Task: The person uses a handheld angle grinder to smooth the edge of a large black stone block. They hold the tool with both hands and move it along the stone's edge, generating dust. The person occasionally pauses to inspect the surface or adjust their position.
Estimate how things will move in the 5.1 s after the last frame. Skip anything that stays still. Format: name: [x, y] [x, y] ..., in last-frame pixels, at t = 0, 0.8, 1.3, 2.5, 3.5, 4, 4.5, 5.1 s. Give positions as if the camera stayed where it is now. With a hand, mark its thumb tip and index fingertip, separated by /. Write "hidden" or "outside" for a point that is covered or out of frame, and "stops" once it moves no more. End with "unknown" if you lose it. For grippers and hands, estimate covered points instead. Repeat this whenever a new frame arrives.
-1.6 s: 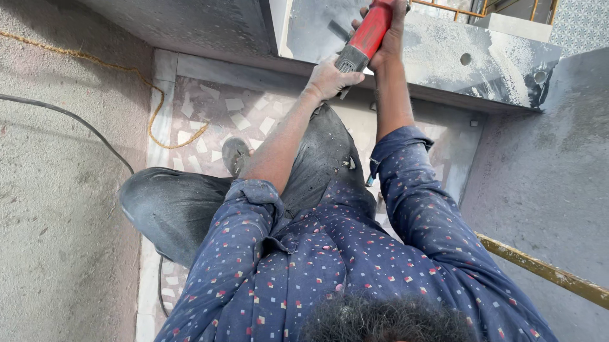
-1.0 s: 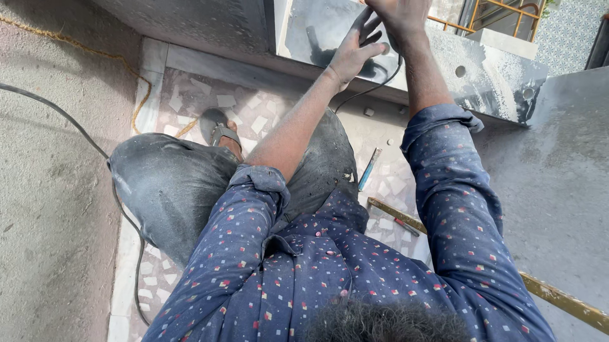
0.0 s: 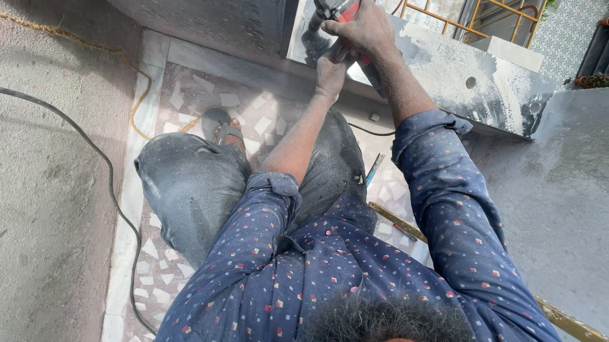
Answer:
red angle grinder: [350, 27] [344, 27] [344, 28] [352, 43] [353, 41] [353, 42] [351, 41] [349, 39]

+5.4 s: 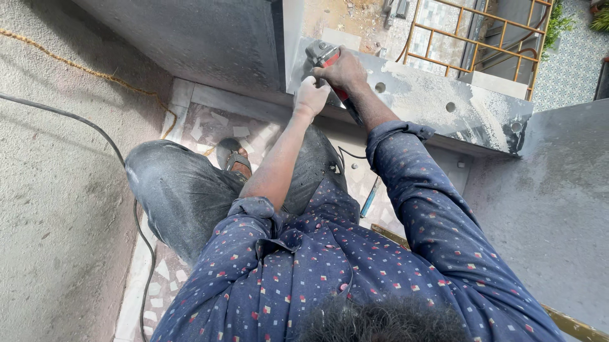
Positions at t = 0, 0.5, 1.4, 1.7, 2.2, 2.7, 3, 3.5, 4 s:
red angle grinder: [334, 76] [338, 83] [342, 83] [335, 76] [334, 81] [343, 78] [341, 70] [352, 76] [340, 78]
left hand: [329, 90]/[328, 85] [360, 58]/[355, 48] [335, 42]/[342, 41] [325, 38]/[333, 34] [332, 52]/[340, 45] [336, 39]/[342, 37] [329, 34]/[336, 31] [325, 46]/[331, 38] [336, 49]/[343, 44]
right hand: [316, 73]/[340, 50] [317, 65]/[331, 52] [316, 66]/[330, 55] [312, 63]/[328, 54] [321, 72]/[335, 61] [320, 65]/[336, 52] [317, 63]/[333, 48] [318, 63]/[326, 55] [326, 61]/[333, 56]

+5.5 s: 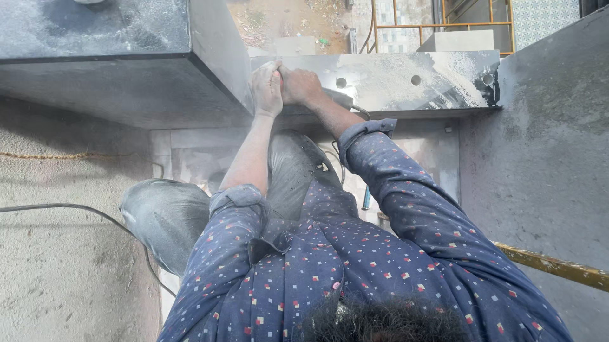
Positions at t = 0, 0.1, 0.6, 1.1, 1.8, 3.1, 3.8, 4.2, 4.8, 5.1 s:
red angle grinder: [312, 93] [307, 93] [301, 85] [300, 76] [298, 77] [304, 80] [302, 59] [308, 60] [309, 72] [301, 71]
left hand: [277, 73]/[280, 63] [278, 71]/[281, 62] [282, 60]/[287, 55] [271, 56]/[276, 50] [276, 56]/[285, 49] [280, 61]/[287, 58] [262, 40]/[270, 32] [262, 49]/[269, 38] [267, 58]/[274, 49] [275, 51]/[282, 44]
right hand: [275, 85]/[281, 72] [276, 86]/[283, 71] [268, 85]/[284, 68] [262, 81]/[275, 65] [271, 93]/[277, 74] [274, 94]/[284, 78] [267, 88]/[267, 65] [275, 92]/[274, 61] [278, 91]/[281, 68] [272, 91]/[280, 67]

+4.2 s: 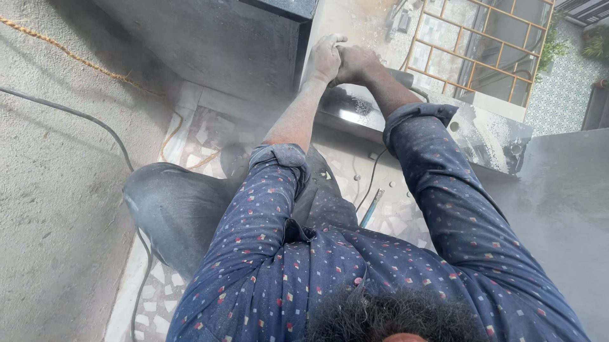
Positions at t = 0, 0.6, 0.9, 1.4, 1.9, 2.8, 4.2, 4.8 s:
red angle grinder: [371, 72] [367, 83] [362, 80] [365, 70] [369, 69] [359, 82] [350, 93] [348, 94]
left hand: [331, 45]/[342, 38] [335, 56]/[344, 50] [344, 52]/[352, 48] [338, 38]/[348, 34] [329, 49]/[339, 41] [344, 48]/[348, 45] [329, 73]/[330, 76] [339, 79]/[339, 92]
right hand: [330, 90]/[338, 61] [332, 90]/[341, 70] [329, 88]/[343, 68] [330, 82]/[334, 63] [336, 86]/[341, 57] [327, 90]/[339, 73] [334, 80]/[343, 72] [332, 87]/[344, 72]

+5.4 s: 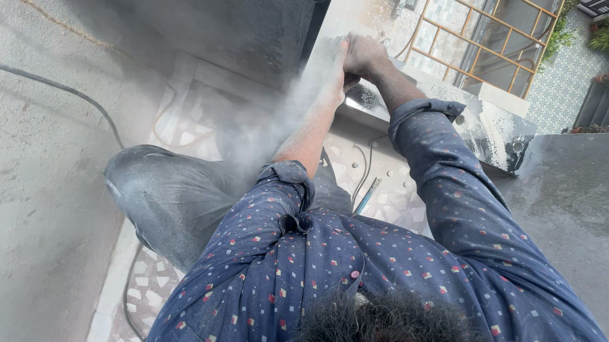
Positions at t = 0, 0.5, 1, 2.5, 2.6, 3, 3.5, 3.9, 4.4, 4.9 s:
red angle grinder: [354, 68] [352, 76] [348, 75] [320, 83] [321, 84] [326, 79] [323, 86] [324, 88] [326, 84] [326, 90]
left hand: [341, 43]/[342, 44] [341, 59]/[343, 56] [340, 60]/[339, 69] [327, 117]/[311, 99] [333, 117]/[315, 98] [339, 113]/[320, 97] [338, 115]/[319, 103] [337, 118]/[321, 103] [342, 83]/[344, 59] [342, 121]/[321, 105]
right hand: [338, 64]/[353, 49] [339, 69]/[352, 54] [336, 67]/[352, 57] [311, 83]/[338, 67] [312, 86]/[339, 67] [317, 79]/[344, 63] [315, 82]/[344, 68] [314, 79]/[343, 62] [310, 79]/[335, 54] [316, 81]/[345, 60]

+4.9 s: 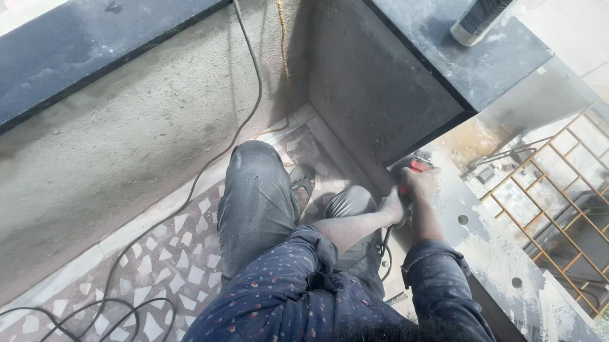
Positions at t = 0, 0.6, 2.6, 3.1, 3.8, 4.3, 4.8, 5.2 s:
red angle grinder: [409, 182] [414, 179] [453, 238] [450, 201] [484, 222] [438, 245] [440, 243] [409, 210]
left hand: [411, 213]/[398, 192] [423, 209]/[405, 192] unknown
right hand: [405, 172]/[436, 170] [408, 173]/[433, 170] [483, 244]/[471, 213] [471, 209]/[462, 189] [502, 228]/[510, 218] [458, 252]/[458, 243] [456, 245]/[458, 240] [389, 216]/[430, 220]

